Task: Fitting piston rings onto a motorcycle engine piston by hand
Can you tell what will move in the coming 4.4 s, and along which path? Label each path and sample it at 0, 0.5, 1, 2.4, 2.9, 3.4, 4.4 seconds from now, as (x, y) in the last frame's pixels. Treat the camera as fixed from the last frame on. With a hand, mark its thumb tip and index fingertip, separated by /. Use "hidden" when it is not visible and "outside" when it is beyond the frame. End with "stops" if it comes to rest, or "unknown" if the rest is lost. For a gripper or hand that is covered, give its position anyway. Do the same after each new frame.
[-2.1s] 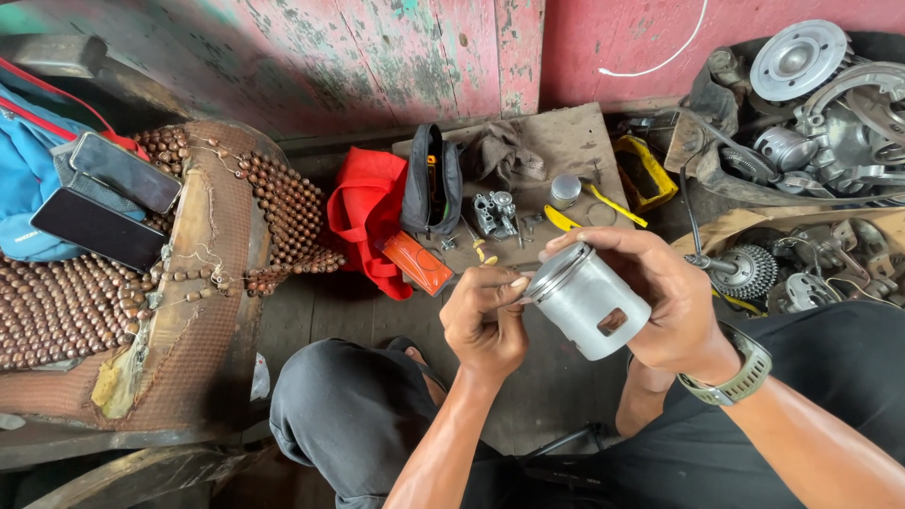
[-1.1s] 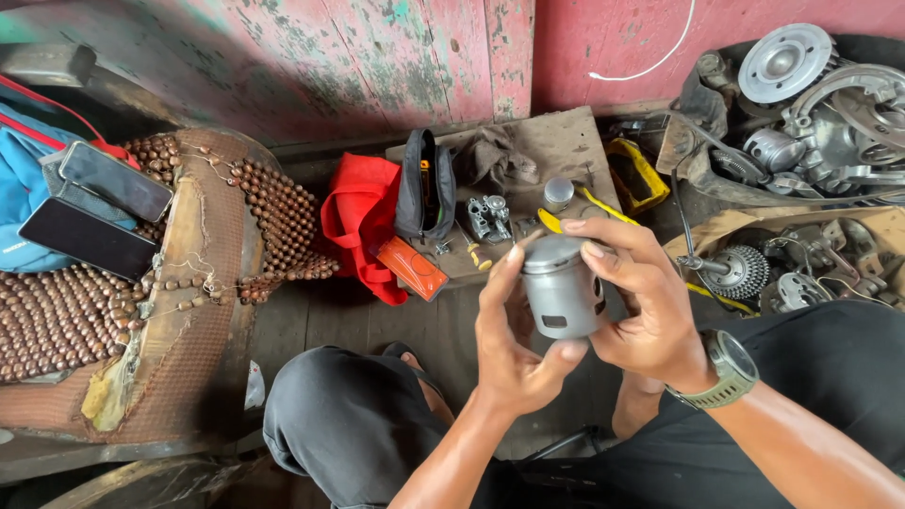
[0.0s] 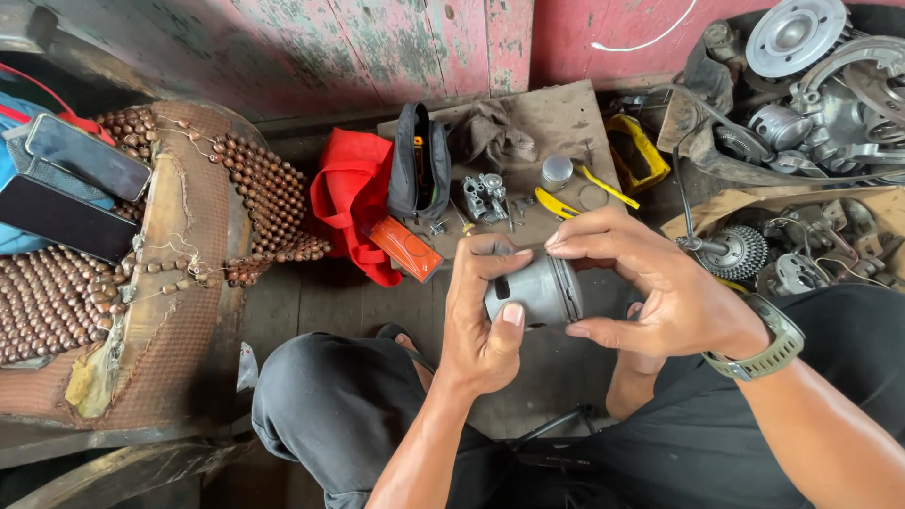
left hand: (512, 304)/(525, 259) (558, 317)/(522, 256) (550, 312)/(523, 258) (569, 326)/(519, 258) stops

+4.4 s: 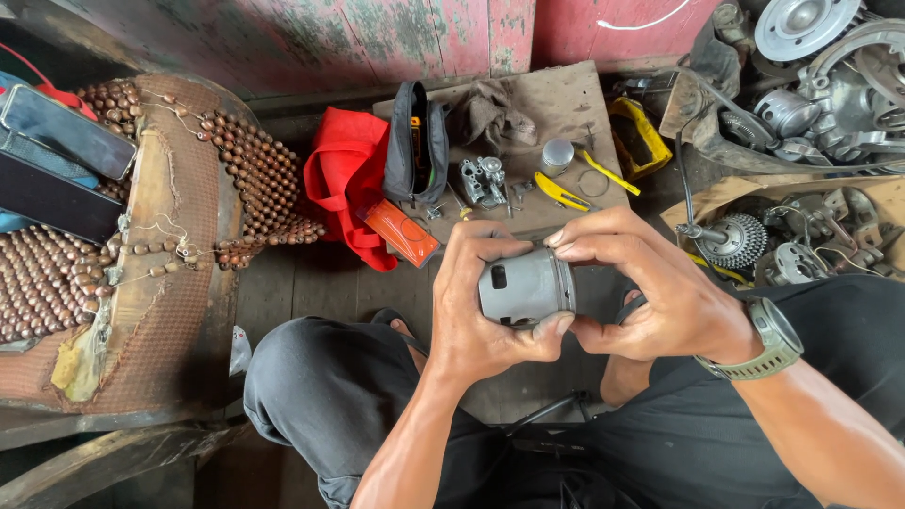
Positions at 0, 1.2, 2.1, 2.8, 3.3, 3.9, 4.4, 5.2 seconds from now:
silver piston with skirt ports: (526, 287) (541, 272) (520, 294) (516, 288) (515, 286) (514, 287) (506, 293) (393, 250)
thin metal piston ring: (563, 283) (563, 258) (527, 282) (518, 279) (517, 279) (517, 281) (541, 248) (573, 155)
left hand: (571, 313)/(519, 249) (566, 302)/(518, 248) (526, 310)/(513, 260) (515, 304)/(500, 256) (512, 306)/(497, 254) (506, 310)/(495, 255) (498, 298)/(479, 254) (352, 254)/(363, 217)
right hand: (565, 316)/(566, 253) (589, 293)/(568, 211) (541, 308)/(534, 266) (532, 307)/(536, 260) (534, 309)/(538, 258) (533, 311)/(537, 259) (544, 264)/(553, 249) (562, 167)/(573, 157)

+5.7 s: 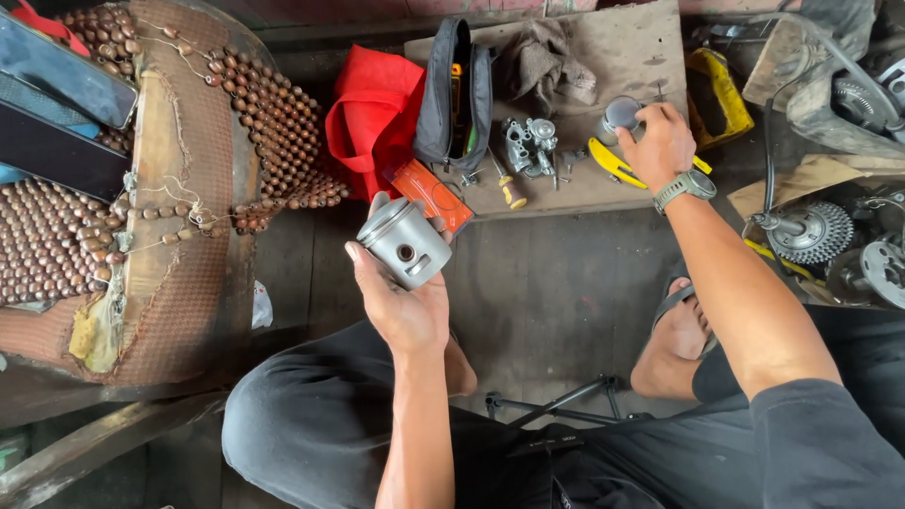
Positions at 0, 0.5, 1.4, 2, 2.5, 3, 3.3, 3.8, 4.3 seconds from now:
silver piston with skirt ports: (404, 242) (402, 255) (481, 274) (603, 250) (592, 236) (620, 247) (627, 248) (626, 240) (629, 261)
thin metal piston ring: hidden hidden (523, 167) (757, 148) (744, 164) (737, 159) (688, 195) (664, 205) (700, 204)
left hand: (349, 248)/(381, 196) (348, 258)/(382, 207) (413, 262)/(487, 200) (565, 211)/(627, 148) (548, 180)/(612, 169) (617, 206)/(642, 165) (619, 207)/(648, 136) (675, 261)/(633, 147) (665, 249)/(676, 187)
right hand: (621, 133)/(639, 121) (453, 200)/(455, 188) (543, 173)/(528, 144) (831, 153)/(833, 99) (820, 166)/(824, 119) (790, 189)/(809, 131) (732, 220)/(715, 197) (678, 265)/(690, 240) (682, 250)/(724, 222)

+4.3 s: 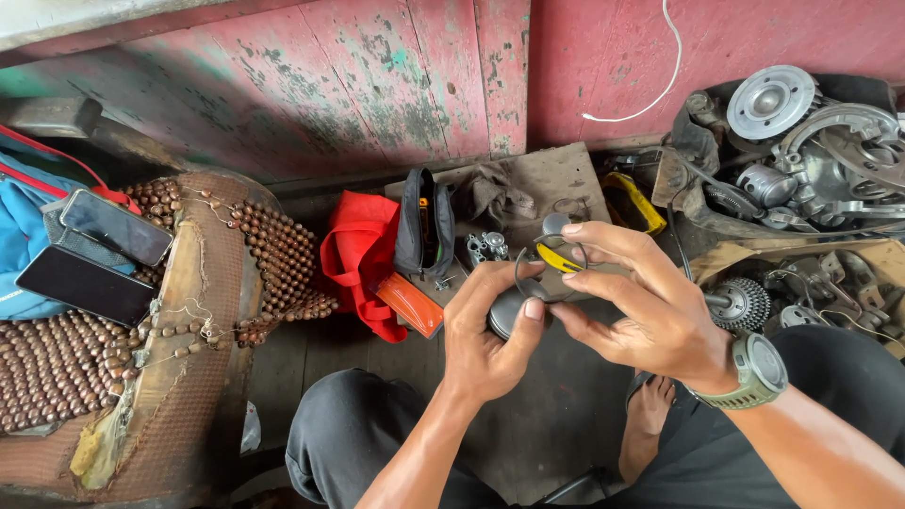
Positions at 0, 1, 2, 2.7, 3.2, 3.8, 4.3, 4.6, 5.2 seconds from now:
silver piston with skirt ports: (516, 311) (520, 313) (517, 316) (526, 299) (526, 296) (532, 306) stops
thin metal piston ring: (550, 269) (550, 272) (598, 237) (597, 214) (589, 224) (580, 235) (570, 244) (569, 243) (562, 249)
left hand: (534, 299)/(538, 261) (536, 300)/(546, 269) (507, 314)/(525, 258) (506, 282)/(535, 256) (513, 286)/(528, 251) (486, 277)/(552, 243) (496, 287)/(550, 252) (489, 284)/(545, 257) (492, 287)/(537, 256)
right hand: (549, 300)/(563, 277) (545, 302)/(564, 283) (622, 258)/(591, 258) (621, 244)/(615, 237) (619, 246)/(611, 229) (619, 248)/(612, 236) (615, 258)/(607, 247) (612, 261)/(606, 248) (606, 270)/(602, 254)

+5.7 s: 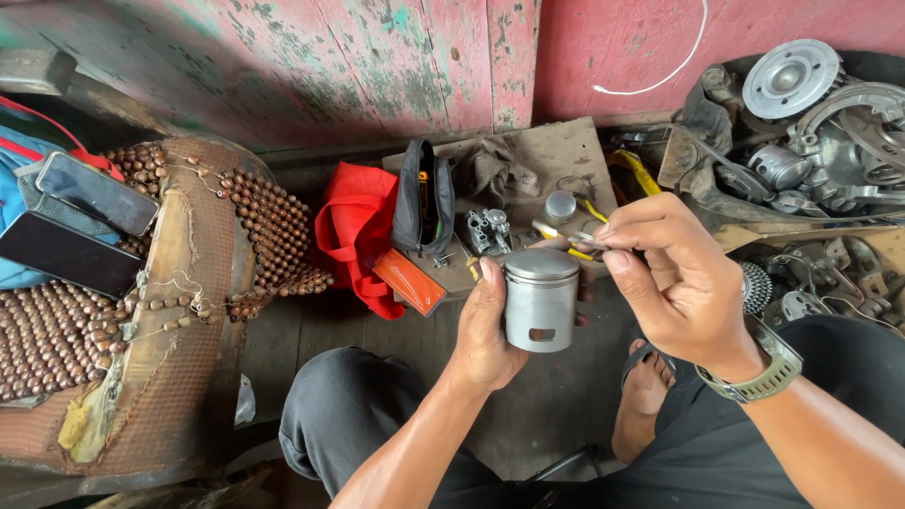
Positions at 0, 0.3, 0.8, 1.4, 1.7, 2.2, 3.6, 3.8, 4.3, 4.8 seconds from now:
thin metal piston ring: (570, 238) (561, 250) (555, 260) (543, 266) (545, 259) (541, 259) (544, 268) (543, 269) (542, 268) (537, 263)
left hand: (489, 260)/(568, 243) (483, 263)/(572, 245) (489, 259)/(567, 240) (505, 269)/(551, 249) (502, 261)/(541, 227) (500, 254)/(537, 242) (498, 263)/(521, 257) (498, 263)/(521, 259) (497, 264)/(517, 258) (493, 260)/(511, 255)
right hand: (618, 254)/(608, 241) (616, 260)/(606, 245) (608, 269)/(591, 257) (591, 278)/(576, 273) (590, 281)/(577, 269) (594, 274)/(574, 263) (594, 283)/(581, 273) (595, 287)/(584, 275) (589, 289)/(589, 276) (576, 329)/(582, 272)

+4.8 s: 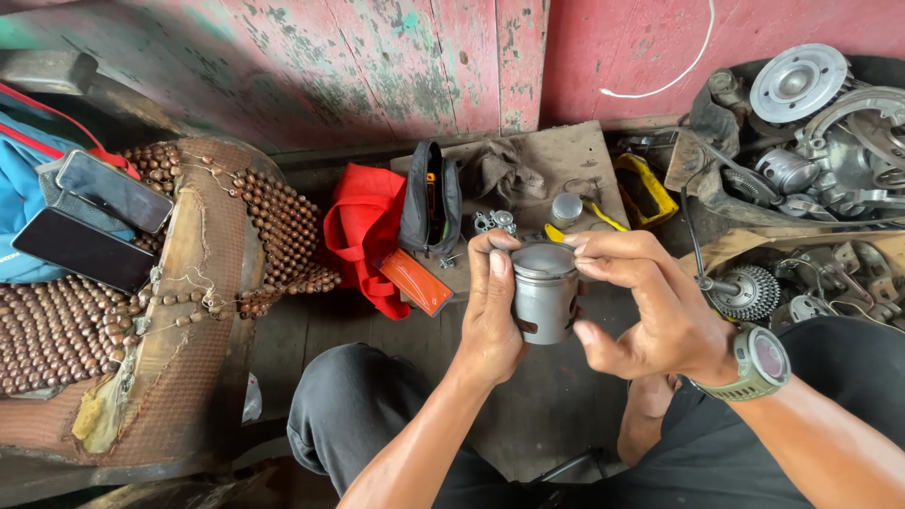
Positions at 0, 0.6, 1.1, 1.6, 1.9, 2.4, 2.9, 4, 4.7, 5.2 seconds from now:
silver piston with skirt ports: (544, 293) (545, 295) (537, 291) (540, 290) (535, 286) (563, 284) (603, 292) (576, 285) (573, 267) (553, 281)
thin metal piston ring: (544, 259) (549, 263) (539, 257) (540, 257) (531, 251) (549, 250) (571, 260) (562, 255) (570, 236) (581, 267)
left hand: (501, 256)/(518, 251) (502, 256)/(525, 251) (497, 251)/(515, 247) (488, 243)/(515, 236) (477, 249)/(506, 241) (475, 264)/(504, 254) (544, 280)/(536, 273) (537, 274)/(539, 269) (584, 306)/(519, 214) (541, 302)/(529, 257)
right hand: (583, 324)/(589, 268) (591, 279)/(585, 265) (587, 265)/(579, 263) (583, 276)/(575, 261) (525, 351)/(565, 252) (561, 291)/(594, 232) (622, 310)/(598, 234) (578, 277)/(584, 245) (582, 264)/(609, 228) (603, 316)/(578, 236)

